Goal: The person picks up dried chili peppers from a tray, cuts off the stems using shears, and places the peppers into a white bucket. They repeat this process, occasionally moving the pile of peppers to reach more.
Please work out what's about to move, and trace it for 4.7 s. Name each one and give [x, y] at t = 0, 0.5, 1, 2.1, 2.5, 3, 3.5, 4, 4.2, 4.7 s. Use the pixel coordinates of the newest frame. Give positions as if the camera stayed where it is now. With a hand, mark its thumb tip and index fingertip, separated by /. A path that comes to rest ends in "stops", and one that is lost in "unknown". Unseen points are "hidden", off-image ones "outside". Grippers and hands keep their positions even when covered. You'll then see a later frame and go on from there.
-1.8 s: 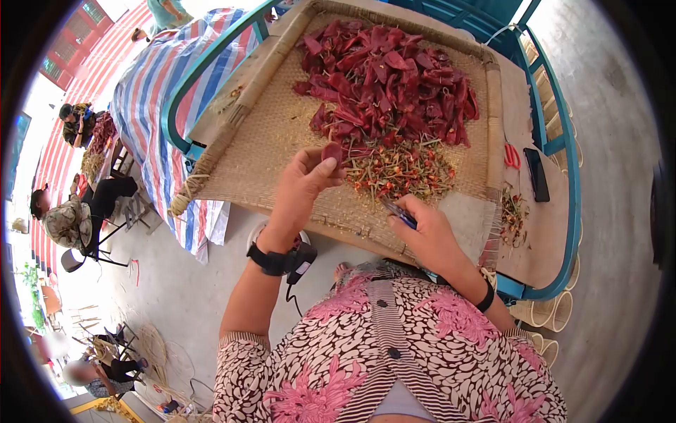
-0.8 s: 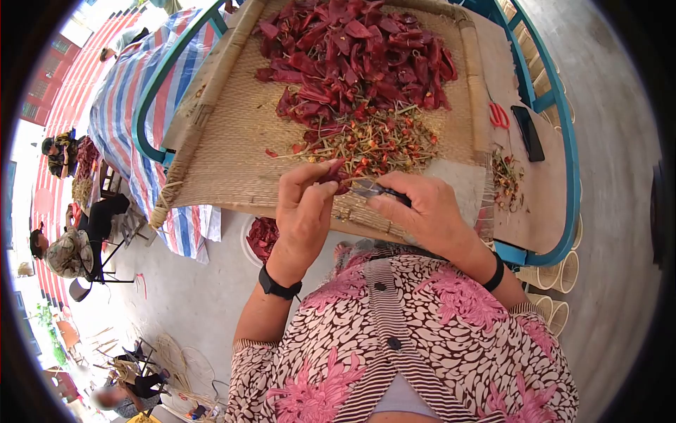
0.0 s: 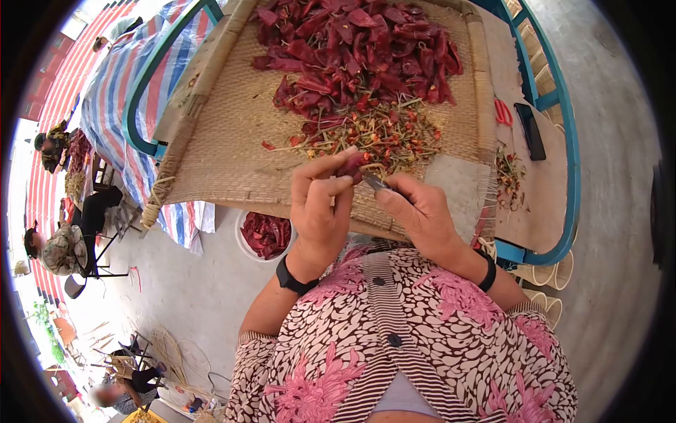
blue-handled shears: [381, 186] [382, 180] [378, 184] [384, 190] [384, 185] [406, 171] [400, 172] [396, 173] [396, 166] [377, 175]
short dried red chili pepper: [352, 167] [344, 163] [339, 166] [352, 169] [353, 165] [351, 167] hidden hidden hidden [298, 163]
long dried red chili pepper: hidden hidden hidden hidden hidden hidden hidden [300, 86] [302, 81] [290, 106]
left hand: [346, 179]/[346, 179] [351, 174]/[329, 158] [342, 175]/[320, 159] [355, 177]/[332, 164] [359, 172]/[338, 163] [353, 174]/[339, 158] [287, 126]/[282, 111] [303, 106]/[295, 102] [299, 104]/[291, 98] [306, 120]/[307, 119]
right hand: [381, 194]/[383, 193] [380, 188]/[380, 186] [375, 191]/[376, 187] [393, 178]/[382, 207] [393, 177]/[385, 207] [420, 159]/[390, 180] [404, 177]/[397, 147] [399, 183]/[396, 157] [400, 179]/[399, 150] [370, 193]/[370, 148]

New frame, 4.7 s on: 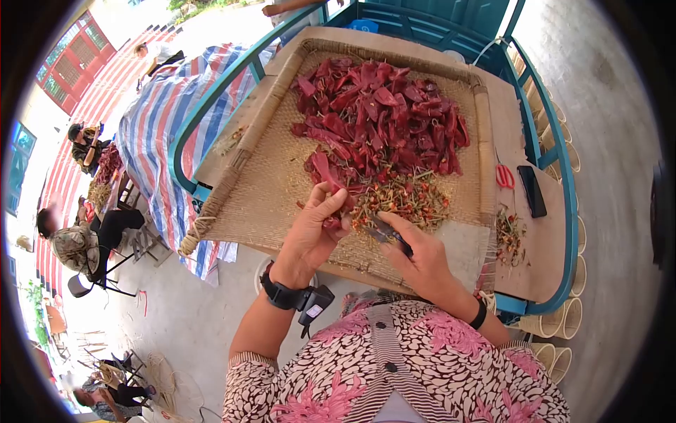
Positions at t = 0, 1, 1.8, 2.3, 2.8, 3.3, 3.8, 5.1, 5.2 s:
blue-handled shears: [391, 235] [391, 237] [388, 233] [392, 241] [392, 229] [384, 235] [385, 235] [406, 239] [426, 229]
short dried red chili pepper: [332, 222] [356, 249] [361, 252] [359, 252] [360, 255] [362, 257] [360, 257] hidden hidden
long dried red chili pepper: [328, 177] [349, 220] [357, 226] [363, 220] [362, 220] [364, 227] [362, 227] [369, 246] [359, 251]
left hand: [340, 189]/[341, 188] [358, 215]/[353, 215] [369, 224]/[364, 225] [361, 224]/[364, 217] [371, 228]/[368, 213] [369, 229]/[371, 227] [365, 232]/[368, 226] [381, 251]/[378, 254] [370, 252]/[365, 251]
right hand: [385, 248]/[387, 214] [389, 246]/[393, 225] [387, 239]/[387, 231] [399, 233]/[384, 240] [391, 237]/[395, 219] [388, 240]/[380, 240] [387, 240]/[382, 234] [413, 237]/[401, 248] [434, 220]/[418, 225]

